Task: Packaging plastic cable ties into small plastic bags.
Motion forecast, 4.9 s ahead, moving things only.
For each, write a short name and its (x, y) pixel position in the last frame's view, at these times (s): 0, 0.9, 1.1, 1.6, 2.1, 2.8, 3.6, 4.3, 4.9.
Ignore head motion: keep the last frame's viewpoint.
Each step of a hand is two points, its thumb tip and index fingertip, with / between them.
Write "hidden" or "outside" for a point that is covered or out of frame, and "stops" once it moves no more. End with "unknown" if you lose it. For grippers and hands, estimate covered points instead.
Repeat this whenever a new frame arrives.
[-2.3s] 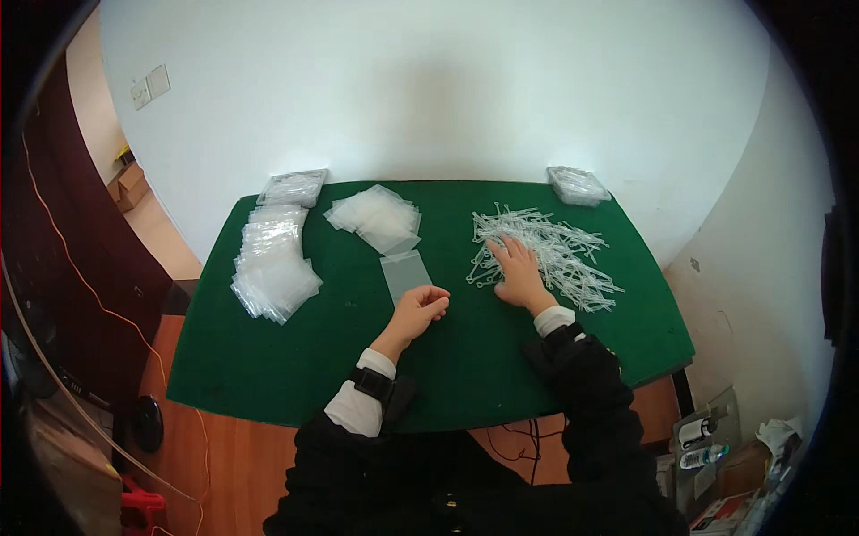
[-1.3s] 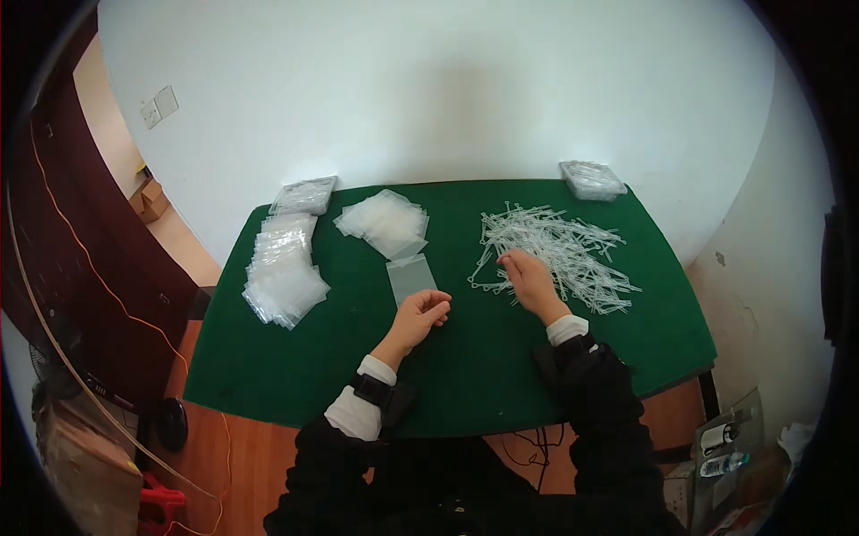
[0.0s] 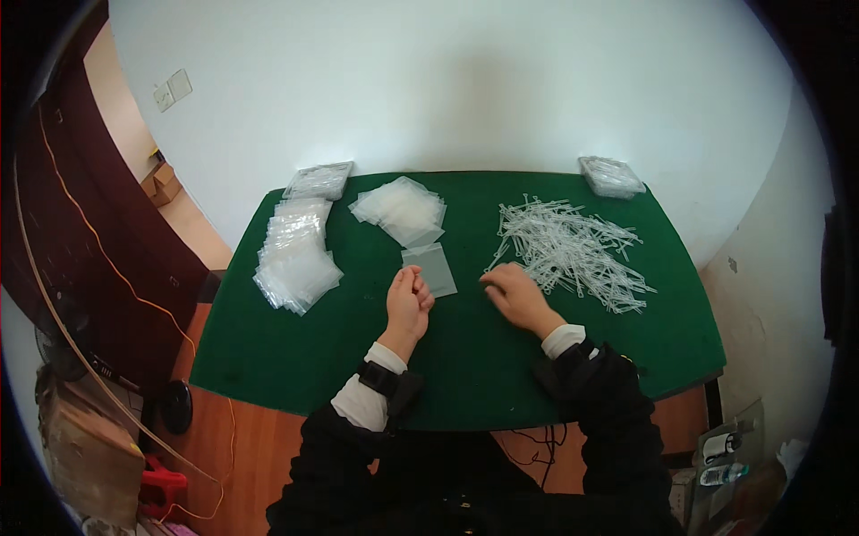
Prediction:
bundle of clear cable ties: hidden (503, 272) (505, 276) (500, 272) (489, 281) (462, 298) (464, 297) (446, 289) (438, 290)
left hand: (406, 267)/(418, 271) (427, 269)/(444, 275) (429, 268)/(444, 273) (426, 267)/(440, 269) (429, 268)/(442, 271) (450, 277)/(464, 287) (461, 289)/(476, 290) (444, 279)/(452, 286) (433, 274)/(437, 292)
right hand: (490, 289)/(488, 282) (515, 273)/(509, 269) (513, 274)/(511, 273) (504, 273)/(504, 271) (489, 290)/(486, 285) (467, 305)/(469, 313) (467, 311)/(470, 317) (523, 269)/(517, 263) (532, 270)/(528, 268)

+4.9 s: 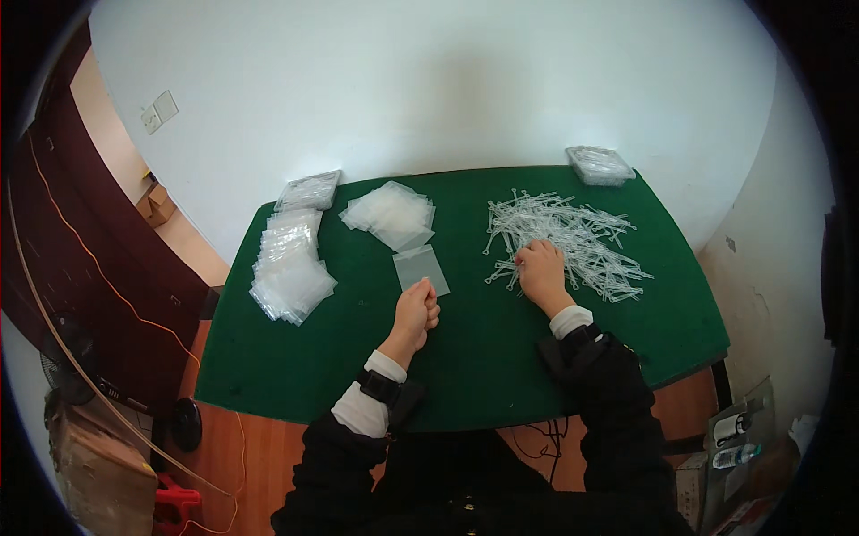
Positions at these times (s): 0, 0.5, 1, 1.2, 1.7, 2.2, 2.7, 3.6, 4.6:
bundle of clear cable ties: (429, 292) (432, 290) (449, 292) (448, 293) (440, 289) (437, 288) (440, 288) (466, 297) (450, 296)
clear cable tie: (514, 269) (501, 272) (489, 281) (473, 276) hidden hidden hidden hidden hidden
left hand: (424, 277)/(428, 295) (429, 279)/(441, 292) (451, 290)/(464, 294) (447, 289)/(461, 294) (439, 286)/(456, 284) (433, 285)/(451, 283) (433, 285)/(451, 283) (466, 297)/(477, 306) (454, 292)/(467, 299)
right hand: (523, 265)/(520, 263) (495, 271)/(495, 270) (483, 279)/(485, 277) (479, 281)/(483, 278) (457, 315)/(459, 307) (456, 320)/(454, 310) (456, 321)/(454, 314) (477, 286)/(473, 276) (490, 278)/(483, 253)

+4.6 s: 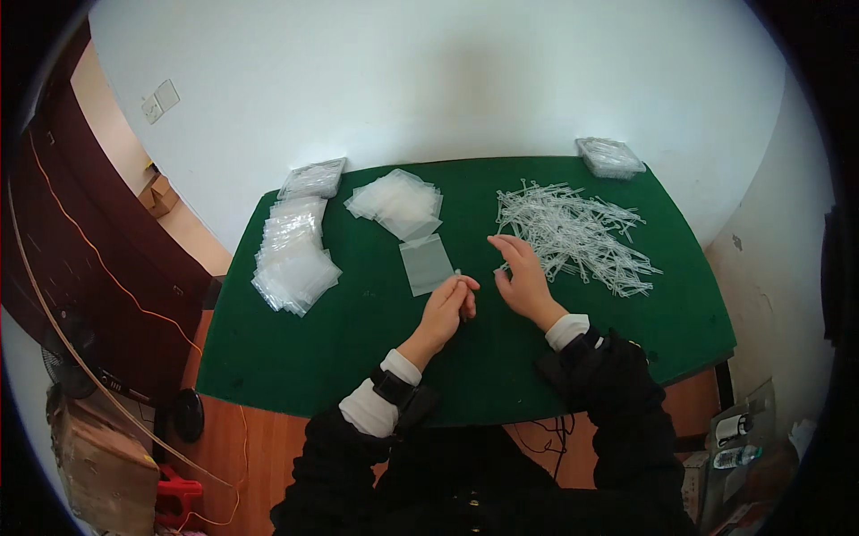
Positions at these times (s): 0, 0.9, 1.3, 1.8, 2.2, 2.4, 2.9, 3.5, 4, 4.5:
bundle of clear cable ties: (459, 287) (453, 289) (450, 290) (445, 285) (448, 285) (451, 289) (451, 296) (468, 308) stops
clear cable tie: hidden (507, 273) (502, 277) (500, 278) (497, 278) (496, 277) (488, 281) (483, 289) hidden hidden
right hand: (500, 269)/(494, 243) (512, 272)/(507, 269) (500, 267)/(498, 262) (492, 266)/(495, 263) (491, 266)/(495, 264) (494, 262)/(496, 262) (493, 262)/(494, 266) (483, 277)/(483, 281) unknown

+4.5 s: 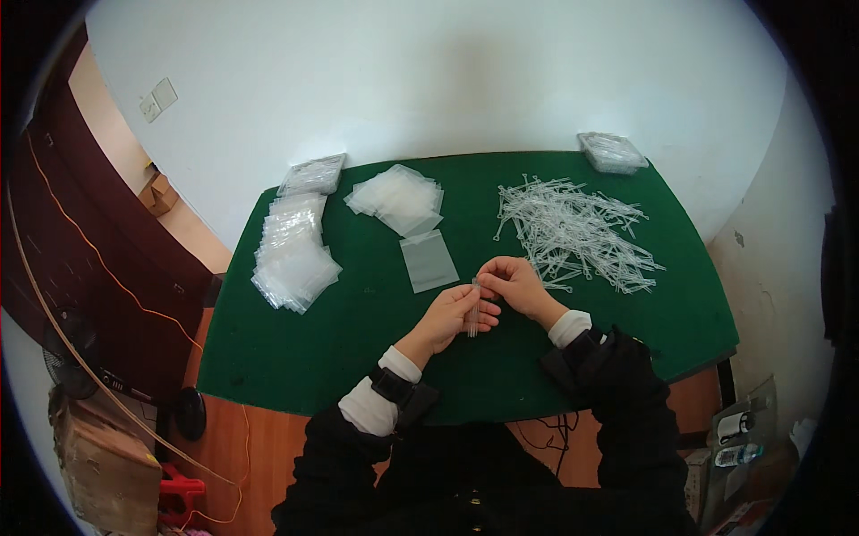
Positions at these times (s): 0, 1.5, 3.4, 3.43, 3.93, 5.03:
bundle of clear cable ties: (474, 307) (464, 281) hidden hidden (471, 303) (477, 302)
clear cable tie: hidden (506, 274) (492, 295) (491, 295) hidden hidden
left hand: (476, 287)/(489, 298) (465, 276)/(474, 288) unknown
right hand: (481, 279)/(480, 278) (511, 269)/(510, 269) (490, 276)/(485, 265) (489, 276)/(485, 266) (484, 279)/(485, 274) (482, 282)/(480, 277)

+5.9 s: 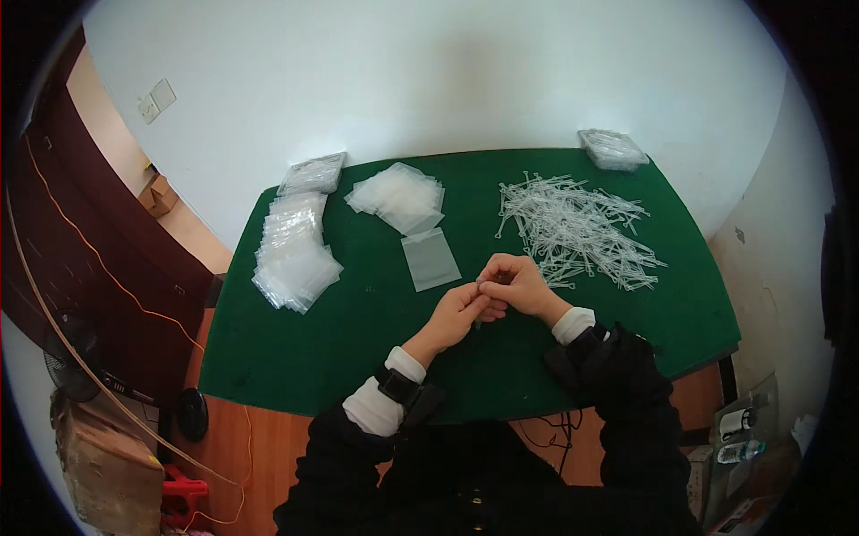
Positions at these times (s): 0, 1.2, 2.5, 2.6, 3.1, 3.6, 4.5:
bundle of clear cable ties: (479, 303) (478, 298) (471, 275) (449, 283) (456, 282) (466, 293) (482, 304)
clear cable tie: hidden hidden (549, 263) (525, 267) (523, 265) (495, 279) hidden
left hand: (487, 295)/(500, 296) (481, 288)/(496, 290) (444, 264)/(462, 266) (447, 265)/(464, 268) (454, 269)/(469, 273) (466, 276)/(482, 279) (482, 286)/(497, 294)

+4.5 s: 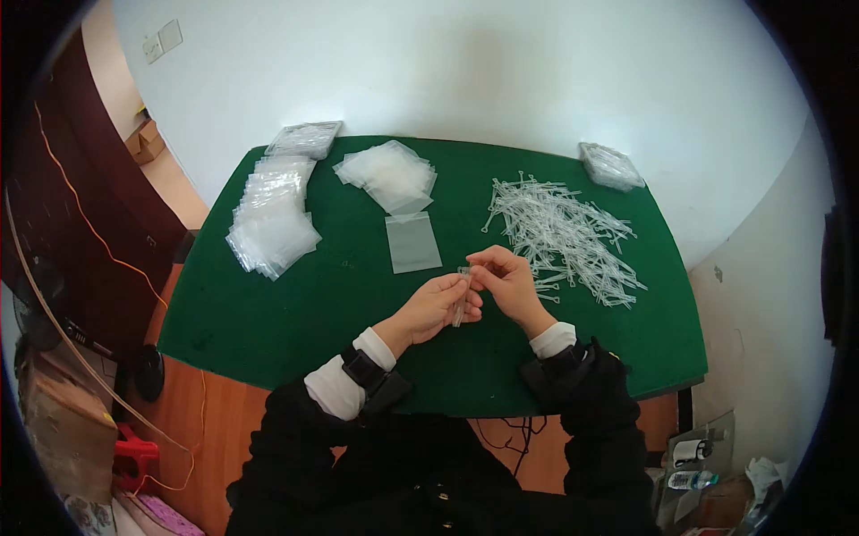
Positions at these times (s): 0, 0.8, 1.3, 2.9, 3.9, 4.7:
bundle of clear cable ties: (460, 296) (463, 292) (460, 298) (441, 277) stops
few clear cable ties: hidden hidden hidden (512, 265) (489, 238) (500, 247)
left hand: (463, 278)/(477, 288) (467, 282)/(479, 292) (467, 285)/(478, 296) (439, 258)/(452, 262) stops
right hand: (475, 270)/(470, 263) (473, 274)/(467, 268) (470, 278)/(463, 276) (523, 280)/(523, 273) (514, 241)/(514, 236) (511, 256)/(516, 257)

